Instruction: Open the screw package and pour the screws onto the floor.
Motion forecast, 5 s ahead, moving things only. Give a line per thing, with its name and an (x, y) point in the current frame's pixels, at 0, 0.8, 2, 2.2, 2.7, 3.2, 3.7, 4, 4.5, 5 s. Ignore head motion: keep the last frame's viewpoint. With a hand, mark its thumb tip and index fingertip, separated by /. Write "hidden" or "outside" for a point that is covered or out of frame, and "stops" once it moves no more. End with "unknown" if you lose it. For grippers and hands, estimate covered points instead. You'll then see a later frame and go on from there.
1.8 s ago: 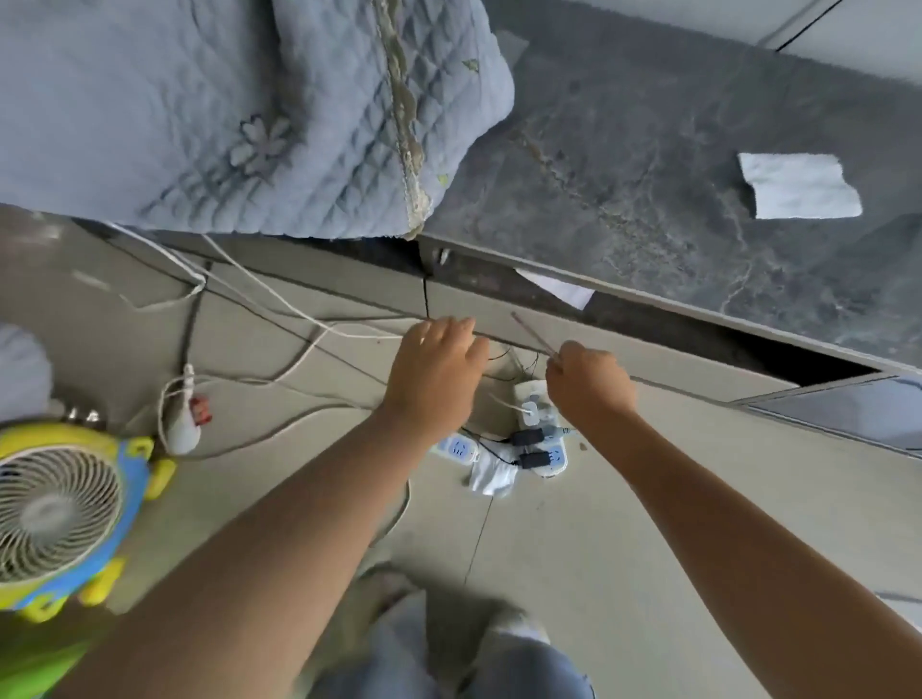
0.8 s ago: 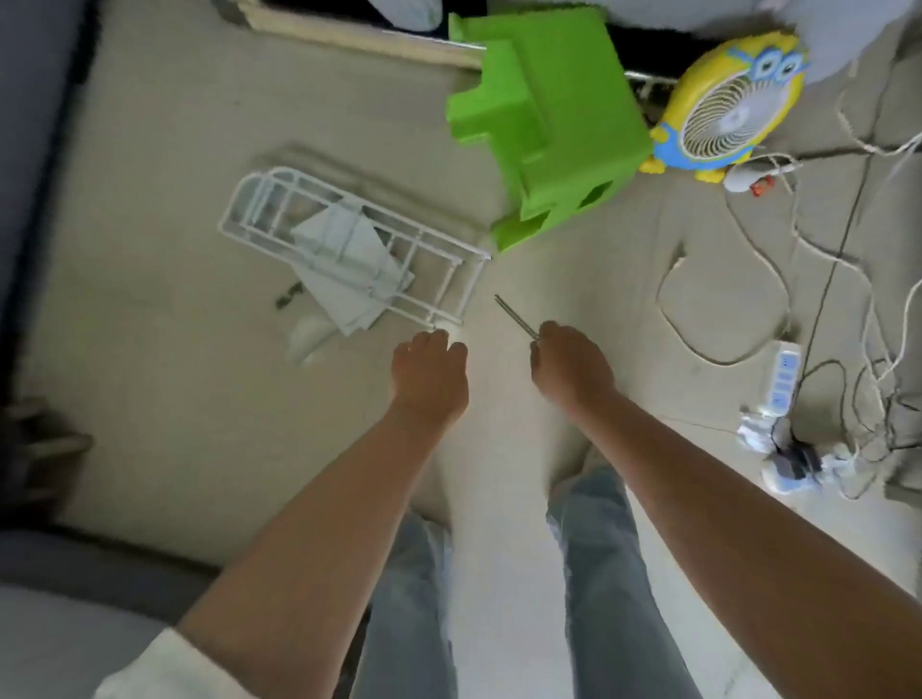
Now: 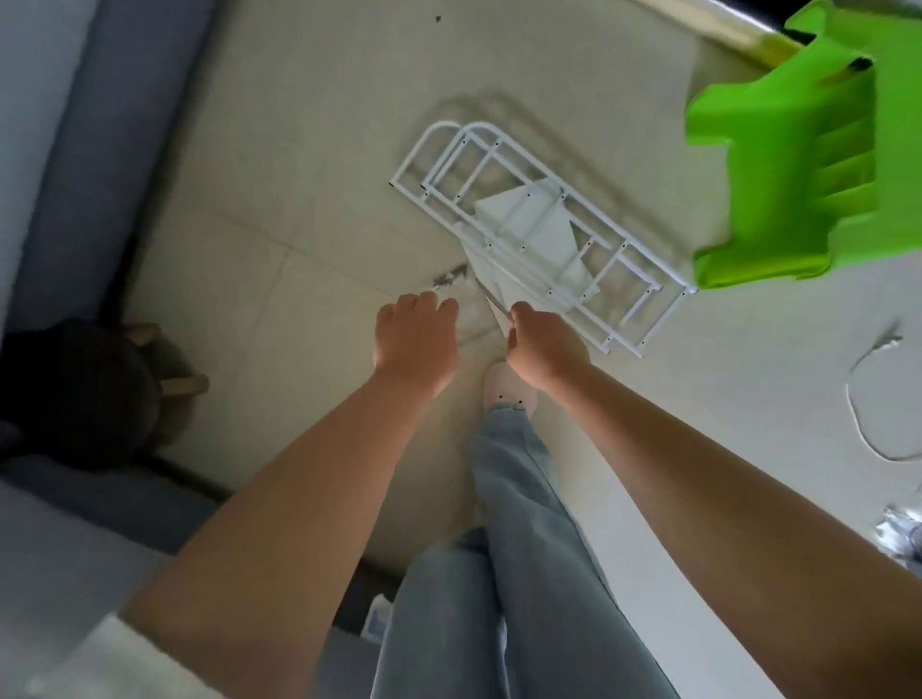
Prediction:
pair of thin clear-handled screwdrivers: (501, 313) (364, 160) (550, 250) (547, 265) (530, 323) (495, 388) (505, 372) (489, 367) stops
white metal ladder-like frame: (555, 233) (555, 233) (555, 233) (555, 233) (555, 233) (533, 238) (534, 240) (532, 242) (526, 236) (526, 235)
left hand: (437, 320)/(441, 297) (280, 121)/(293, 123) (550, 215)/(588, 201) (527, 236)/(577, 248) (526, 242)/(579, 249) (513, 269)/(545, 279) (524, 246)/(550, 255) (543, 204)/(561, 200) (545, 190)/(548, 189) (537, 183)/(544, 186)
right hand: (519, 327)/(514, 321) (370, 187)/(374, 207) (540, 258)/(544, 271) (541, 272)/(549, 287) (521, 334)/(518, 341) (480, 393)/(482, 400) (494, 377)/(496, 388) (546, 308)/(540, 321) (517, 282)/(512, 283) (501, 294)/(502, 287)

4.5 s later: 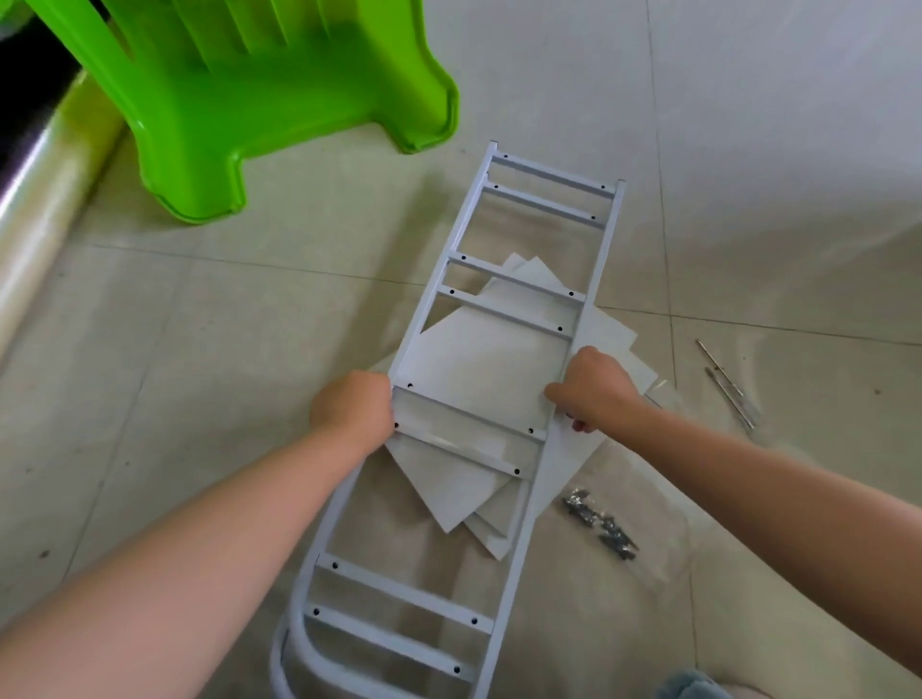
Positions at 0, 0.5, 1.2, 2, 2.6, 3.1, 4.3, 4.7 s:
white metal ladder-like frame: (473, 404) (464, 408) (566, 236) (719, 176) (744, 174) (752, 180) stops
white metal ladder-like frame: (461, 440) (451, 445) (535, 242) (690, 177) (715, 172) stops
stack of white wooden boards: (497, 396) (497, 396) (497, 396) (497, 396) (497, 396) (503, 398) (512, 425) (508, 389)
left hand: (377, 398)/(370, 395) (366, 417)/(366, 404) (460, 274)/(439, 296) (552, 358)/(543, 273) (544, 347)/(525, 284) (486, 371)/(446, 332) (505, 368)/(455, 346) (525, 307)/(453, 292)
right hand: (559, 389)/(570, 398) (591, 413)/(583, 413) (588, 271)/(576, 271) (725, 221)/(725, 225) (680, 236)/(673, 220) (602, 348)/(629, 330) (595, 371)/(597, 379) (577, 288)/(578, 311)

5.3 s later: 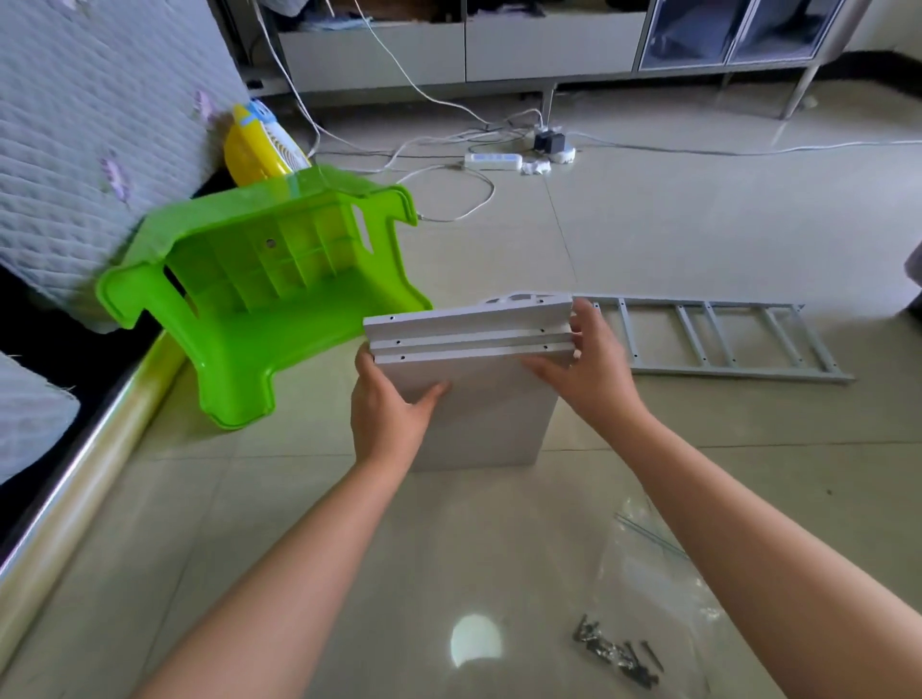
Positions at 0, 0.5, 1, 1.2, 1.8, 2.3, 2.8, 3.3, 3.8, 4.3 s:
stack of white wooden boards: (473, 389) (485, 398) (631, 378) (854, 388) outside outside (875, 523) stops
clear plastic zip bag: (655, 605) (655, 605) (655, 605) (655, 605) (655, 605) (655, 605) (655, 605) (645, 598) (533, 505) (517, 557)
bunch of black screws: (617, 653) (617, 653) (617, 653) (617, 653) (617, 653) (617, 653) (617, 653) (629, 659) (496, 550) (481, 584)
left hand: (443, 379)/(367, 343) (419, 361)/(421, 307) (524, 412)/(541, 376) (703, 392)/(746, 372) (810, 584)/(890, 571) (779, 611)/(797, 593) (594, 567)/(581, 545) (579, 616)/(575, 595) (471, 514)/(471, 511) (488, 502)/(486, 500)
right hand: (523, 352)/(555, 298) (557, 398)/(552, 353) (665, 387)/(677, 347) (891, 458)/outside outside outside (701, 571)/(708, 549) (667, 583)/(671, 539) (566, 483)/(562, 477) (531, 537)/(545, 548)

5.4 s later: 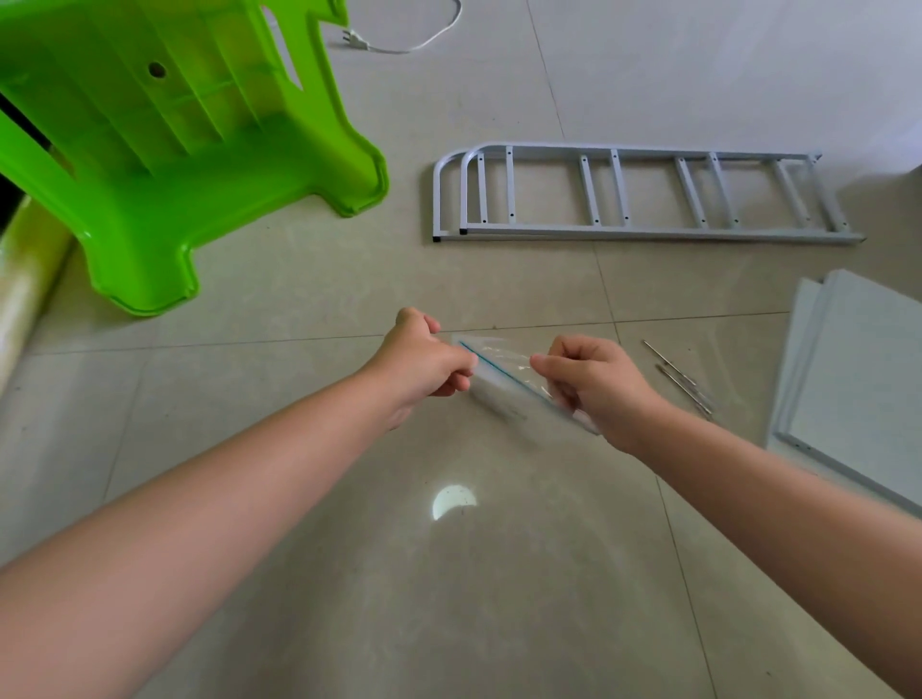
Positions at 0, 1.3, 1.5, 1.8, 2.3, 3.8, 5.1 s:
clear plastic zip bag: (516, 389) (541, 423) (546, 430) (547, 430) (534, 432) (548, 424) (531, 386)
bunch of black screws: (504, 411) (528, 428) (530, 438) (535, 440) hidden (522, 441) (510, 420)
left hand: (469, 356)/(443, 331) (505, 378)/(504, 400) (505, 409)/(492, 432) (496, 394)/(503, 419) (492, 387)/(498, 411) (515, 389)/(503, 414) (462, 374)/(464, 387)
right hand: (526, 360)/(564, 376) (523, 386)/(551, 414) (530, 397)/(557, 420) (538, 397)/(525, 408) (515, 397)/(512, 412) (536, 383)/(541, 397) (601, 363)/(616, 387)

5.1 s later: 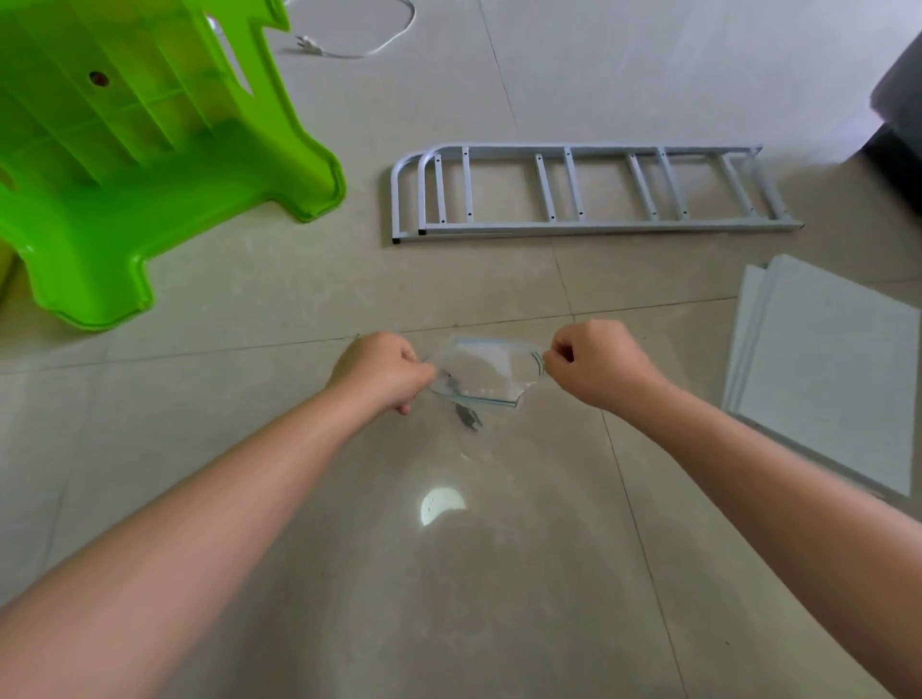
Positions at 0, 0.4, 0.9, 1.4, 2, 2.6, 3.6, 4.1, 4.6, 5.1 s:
clear plastic zip bag: (484, 378) (491, 382) (524, 368) (521, 371) (534, 363) (562, 368) (571, 314) (567, 353) (678, 410) (848, 561)
bunch of black screws: (465, 412) (460, 415) (463, 394) (463, 401) (513, 385) (532, 381) (548, 379) stops
left hand: (418, 370)/(419, 382) (441, 381)/(444, 353) (447, 393)/(438, 380) (435, 382)/(440, 372) (480, 384)/(472, 392) (518, 334)/(504, 351) (501, 290)/(498, 303) (494, 340)/(507, 351) (541, 388)/(565, 379) (554, 463)/(566, 458)
right hand: (553, 352)/(566, 374) (557, 373)/(556, 377) (631, 349)/(637, 336) (493, 445)/(511, 426) (577, 423)/(587, 435) (619, 359)/(612, 370) (634, 310)/(619, 297) (614, 362)/(590, 356) (698, 482)/(680, 464) (774, 570)/(767, 551)

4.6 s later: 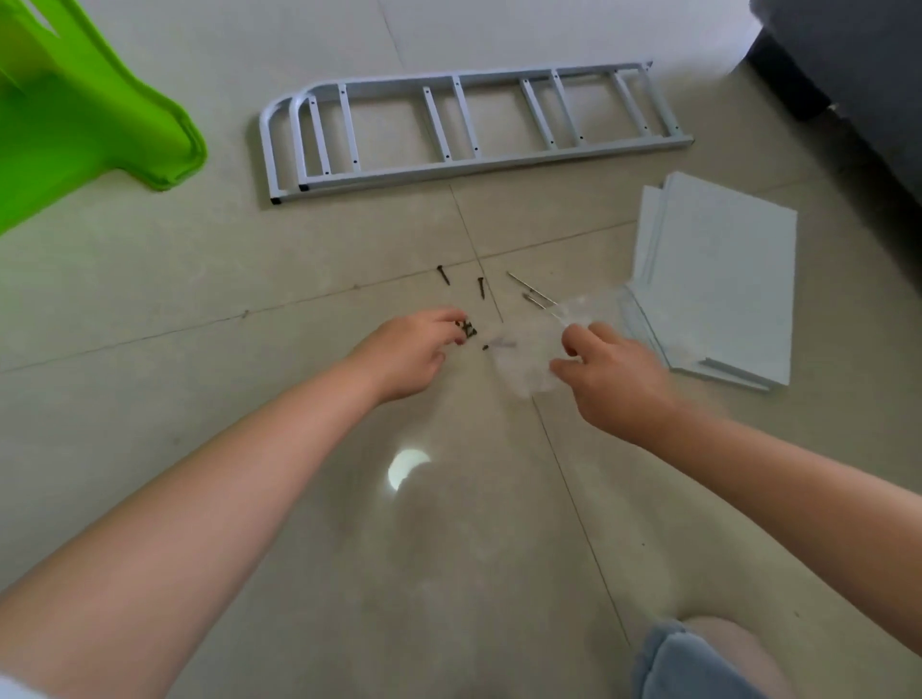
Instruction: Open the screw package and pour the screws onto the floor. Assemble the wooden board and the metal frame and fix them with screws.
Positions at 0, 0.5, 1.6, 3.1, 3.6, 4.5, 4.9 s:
white metal ladder-like frame: (498, 117) (498, 117) (498, 117) (457, 80) (411, 33) (13, 365) outside
clear plastic zip bag: (576, 339) (736, 450) hidden hidden hidden hidden hidden
left hand: (441, 338)/(466, 325) (470, 412)/(483, 404) (354, 358)/(358, 355) (258, 224)/(265, 258) (111, 101)/(127, 116) outside outside
right hand: (601, 405)/(582, 391) (677, 471)/(672, 455) (500, 311)/(499, 303) (380, 113)/(402, 115) (283, 166)/(306, 162) outside/(65, 85) (74, 198)/(61, 166)

